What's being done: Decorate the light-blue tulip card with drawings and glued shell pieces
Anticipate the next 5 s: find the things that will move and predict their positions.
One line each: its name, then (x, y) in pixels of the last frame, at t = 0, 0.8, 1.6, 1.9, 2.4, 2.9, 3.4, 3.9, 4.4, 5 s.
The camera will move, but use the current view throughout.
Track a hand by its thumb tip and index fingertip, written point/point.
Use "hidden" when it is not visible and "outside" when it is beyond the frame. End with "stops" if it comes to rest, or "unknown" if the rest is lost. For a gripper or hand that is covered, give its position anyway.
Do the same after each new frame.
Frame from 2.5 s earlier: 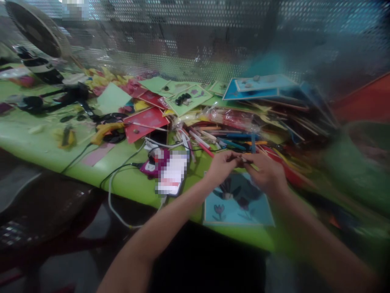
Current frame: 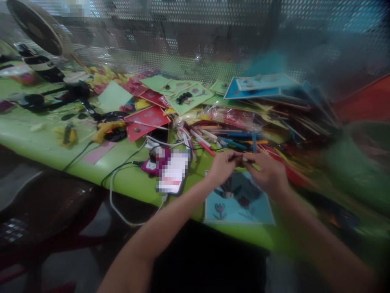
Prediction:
left hand: (249, 157)/(246, 159) (247, 156)/(246, 158) (249, 159)/(246, 158) (249, 158)/(245, 158) (249, 160)/(244, 159) (249, 159)/(245, 159) (247, 158)/(247, 157) (243, 157)/(244, 157) (246, 158)/(242, 158) (237, 160)/(239, 161)

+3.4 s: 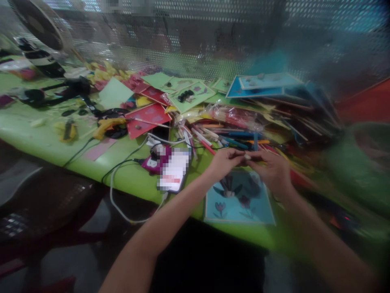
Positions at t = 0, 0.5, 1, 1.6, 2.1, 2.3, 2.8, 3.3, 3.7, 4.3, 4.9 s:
left hand: (249, 157)/(249, 157) (244, 157)/(246, 157) (247, 157)/(243, 157) (238, 159)/(240, 161) (242, 156)/(242, 158) (245, 154)/(242, 157) (242, 157)/(242, 159) (241, 157)/(242, 157) (241, 153)/(241, 155) (238, 158)/(243, 158) (239, 158)/(242, 159)

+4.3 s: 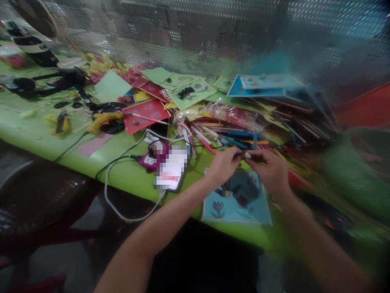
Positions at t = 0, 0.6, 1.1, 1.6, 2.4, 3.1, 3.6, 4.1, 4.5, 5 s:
left hand: (237, 158)/(242, 158) (238, 158)/(241, 159) (245, 154)/(244, 158) (245, 156)/(241, 159) (247, 154)/(243, 157) (248, 154)/(244, 157) (247, 153)/(245, 156) (243, 156)/(243, 159) (243, 151)/(242, 155) (233, 148)/(231, 157)

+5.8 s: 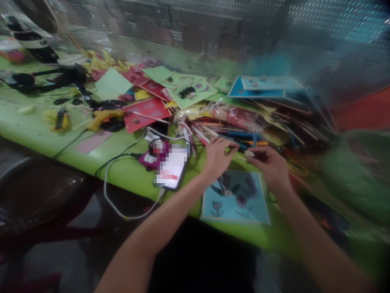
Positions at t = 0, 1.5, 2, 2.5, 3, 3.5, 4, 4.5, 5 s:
left hand: (234, 149)/(238, 150) (238, 155)/(240, 158) (237, 154)/(237, 156) (234, 147)/(236, 150) (245, 155)/(248, 152) (245, 158)/(248, 155) (245, 161)/(249, 158) stops

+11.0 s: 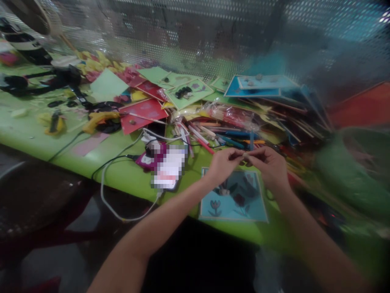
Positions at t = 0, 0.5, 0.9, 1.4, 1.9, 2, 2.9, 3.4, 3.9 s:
left hand: (246, 158)/(247, 156) (248, 154)/(245, 152) (248, 155)/(246, 154) (247, 155)/(242, 153) (249, 157)/(244, 156) (251, 157)/(244, 155) (248, 152)/(241, 152) stops
right hand: (245, 157)/(249, 156) (246, 154)/(250, 153) (246, 155)/(247, 156) (247, 154)/(246, 155) (251, 158)/(251, 162) (251, 158)/(252, 162) (253, 154)/(254, 155) (245, 157)/(246, 157) (252, 155)/(253, 155)

